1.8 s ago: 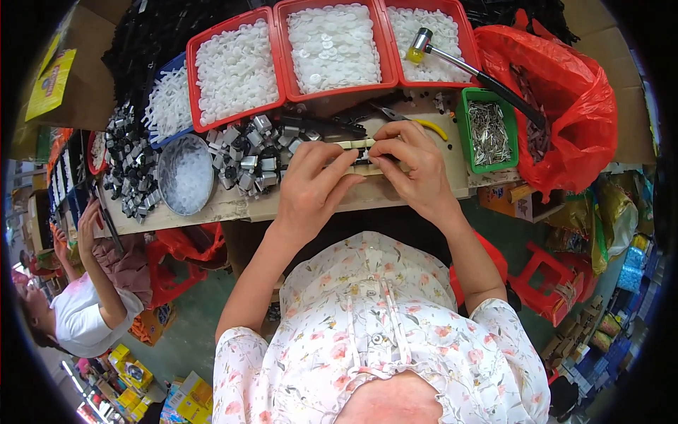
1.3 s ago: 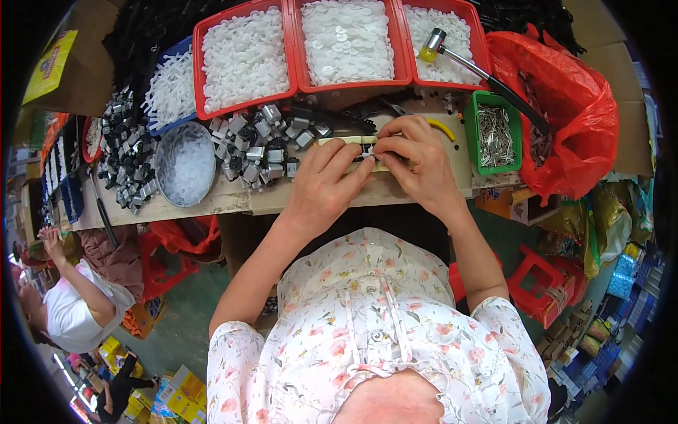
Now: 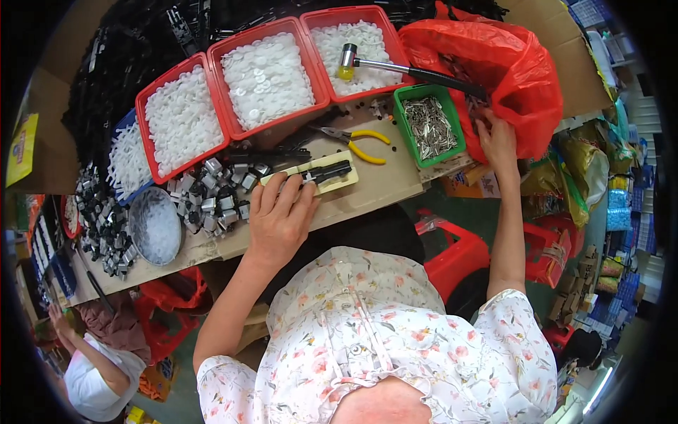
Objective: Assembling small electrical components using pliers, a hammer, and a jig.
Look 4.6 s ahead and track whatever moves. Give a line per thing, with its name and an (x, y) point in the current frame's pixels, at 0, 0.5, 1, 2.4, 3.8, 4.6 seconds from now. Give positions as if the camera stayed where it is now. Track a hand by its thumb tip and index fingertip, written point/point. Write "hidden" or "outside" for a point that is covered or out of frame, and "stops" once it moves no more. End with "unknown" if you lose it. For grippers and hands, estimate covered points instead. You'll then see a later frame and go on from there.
black plastic casing with motor and gears: (316, 175) (305, 184) (305, 184) (305, 184) (305, 184) (315, 181)
small white plastic lever: hidden hidden hidden (161, 215) (287, 184) (304, 179)
left hand: (312, 201)/(310, 184) (277, 207)/(274, 189) (150, 163)/(143, 166) (162, 216)/(161, 208) (273, 184)/(271, 173) (293, 183)/(292, 174)
right hand: (479, 118)/(478, 113) (479, 104)/(482, 93) (488, 112)/(478, 109) (481, 145)/(478, 134) (336, 179)/(323, 164) (331, 189)/(324, 163)

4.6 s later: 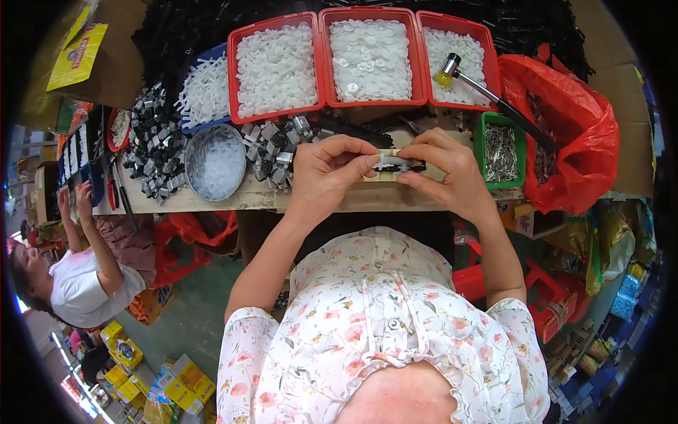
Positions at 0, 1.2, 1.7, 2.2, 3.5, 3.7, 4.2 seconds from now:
black plastic cover half: (358, 131) (358, 131) (358, 131) (358, 131) (365, 127) (378, 116) (400, 147)
small white plastic lever: (386, 162) (398, 165) (399, 159) hidden (381, 163) stops
left hand: (373, 162)/(374, 154) (389, 165)/(385, 158) (377, 166)/(376, 153) unknown
right hand: (404, 179)/(406, 154) (425, 185)/(427, 165) (432, 180)/(434, 161) (430, 179)/(433, 160) (408, 130)/(408, 128) (415, 128)/(415, 121) (408, 160)/(406, 154)

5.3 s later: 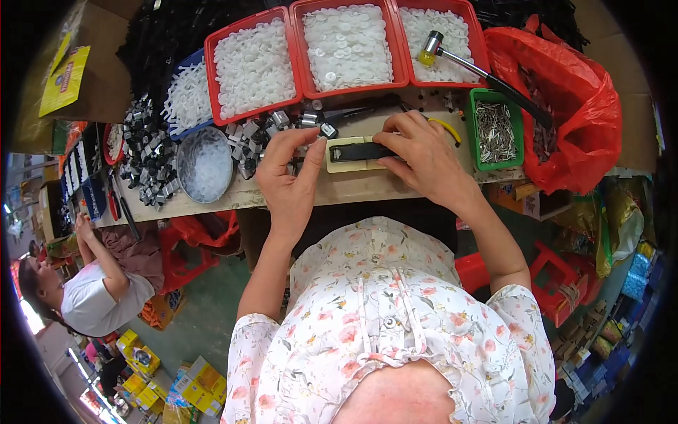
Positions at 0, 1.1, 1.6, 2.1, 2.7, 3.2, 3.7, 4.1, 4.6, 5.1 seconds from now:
yellow and black mallet: (486, 75) (484, 72) (455, 168) (468, 147) (402, 160) (418, 164) (436, 171) (442, 168) (483, 155) (472, 158)
left hand: (321, 142)/(314, 133) (367, 165)/(371, 148) (367, 166)/(370, 146) (377, 179)/(374, 150) (381, 188)/(382, 156) (358, 190)/(360, 163) (356, 173)/(357, 153) (371, 166)/(372, 148) stops
right hand: (387, 163)/(381, 140) (472, 66)/(476, 58) (449, 170)/(445, 153) (456, 144)/(454, 111) (403, 154)/(386, 131) (416, 151)/(403, 126) (431, 166)/(420, 136) (443, 166)/(432, 141) (476, 152)/(478, 122) (456, 154)/(462, 131)

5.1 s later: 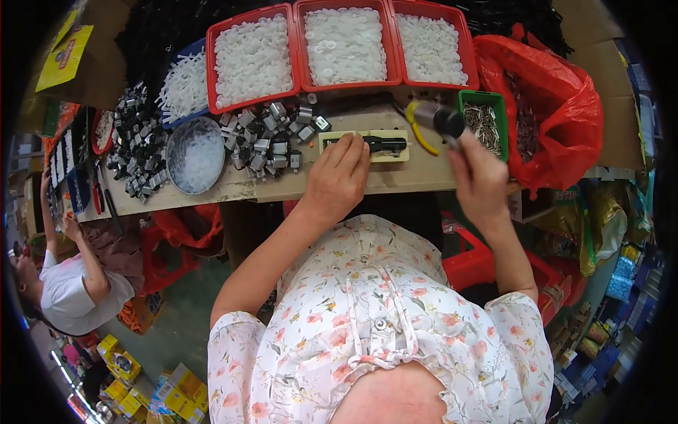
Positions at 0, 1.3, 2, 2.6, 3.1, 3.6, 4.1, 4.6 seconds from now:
yellow and black mallet: (462, 151) (472, 74) stops
yellow-handled pliers: (414, 121) (426, 130) (418, 162) (411, 173) (402, 115) stops
black plastic casing with motor and gears: (369, 145) (351, 142) (369, 149) (348, 199) hidden hidden hidden hidden
black plastic cover half: (369, 142) (351, 140) (369, 147) (346, 198) hidden hidden hidden hidden
black plastic casing half: (356, 105) (356, 105) (356, 105) (356, 105) (356, 105) (351, 122) (356, 146) (357, 144)
left hand: (364, 160)/(365, 146) (362, 150)/(360, 128) (387, 155)/(375, 146) (360, 163)/(369, 200) (275, 226)/(269, 219) (272, 147)/(274, 131) (261, 136)/(276, 114) (271, 131)/(279, 116)
right hand: (446, 148)/(452, 126) (434, 140)/(434, 134) (428, 171)/(422, 164) (421, 180)/(419, 176) (419, 133)/(416, 112) (367, 131)/(378, 122) (392, 164)/(377, 145) (390, 169)/(377, 145)

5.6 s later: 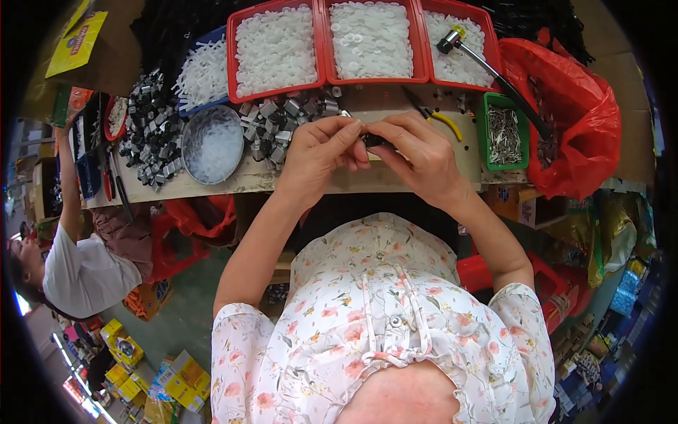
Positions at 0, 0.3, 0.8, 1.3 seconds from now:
small silver motor: (347, 118) (370, 131) (367, 136) (363, 142)
left hand: (355, 127)/(365, 126) (366, 133)/(369, 128) (354, 141)/(350, 135) (347, 155)/(353, 139)

